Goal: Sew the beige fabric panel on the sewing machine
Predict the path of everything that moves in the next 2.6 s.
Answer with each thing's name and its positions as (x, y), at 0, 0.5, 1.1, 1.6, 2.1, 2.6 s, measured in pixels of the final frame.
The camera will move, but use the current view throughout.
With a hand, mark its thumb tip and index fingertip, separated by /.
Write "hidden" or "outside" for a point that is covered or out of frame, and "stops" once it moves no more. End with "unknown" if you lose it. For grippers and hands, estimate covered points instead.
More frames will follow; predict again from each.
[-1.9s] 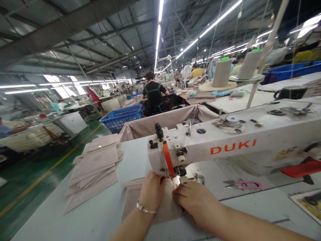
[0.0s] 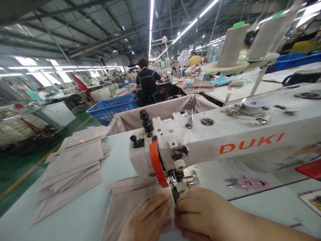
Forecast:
beige fabric panel with zipper: (134, 209) (134, 195) (134, 194) (132, 178) (131, 174) (138, 203)
left hand: (160, 214)/(174, 203) (165, 206)/(175, 202) (168, 212)/(176, 211) (161, 189)/(170, 191) (159, 179)/(164, 184) (165, 196)/(173, 196)

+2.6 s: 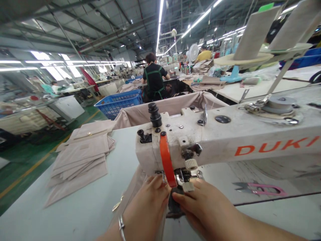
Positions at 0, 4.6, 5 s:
beige fabric panel with zipper: (141, 197) (152, 191) (147, 173)
left hand: (169, 193)/(177, 194) (171, 224)/(179, 226) (169, 192)/(176, 197)
right hand: (186, 206)/(173, 199) (182, 221)/(177, 223) (185, 202)/(172, 195)

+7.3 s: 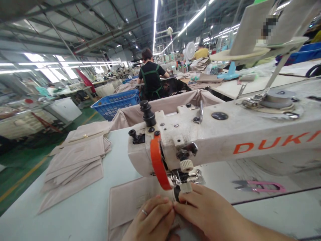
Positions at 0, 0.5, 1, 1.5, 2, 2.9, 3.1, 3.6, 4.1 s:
beige fabric panel with zipper: (135, 206) (136, 205) (135, 186) (136, 176) (137, 178) (134, 183) (135, 184) (135, 178) (134, 174)
left hand: (181, 240)/(177, 214) (176, 228)/(178, 211) (173, 203)/(175, 198) (163, 191)/(166, 187) (166, 196)/(170, 192) (168, 198)/(173, 195) (167, 195)/(173, 196) (162, 182)/(169, 186) (161, 181)/(169, 184)
right hand: (180, 217)/(174, 210) (186, 213)/(176, 209) (190, 208)/(178, 203) (191, 178)/(194, 187) (182, 200)/(180, 204) (180, 198)/(182, 209) (179, 198)/(174, 203) (178, 188)/(170, 190) (179, 187)/(170, 189)

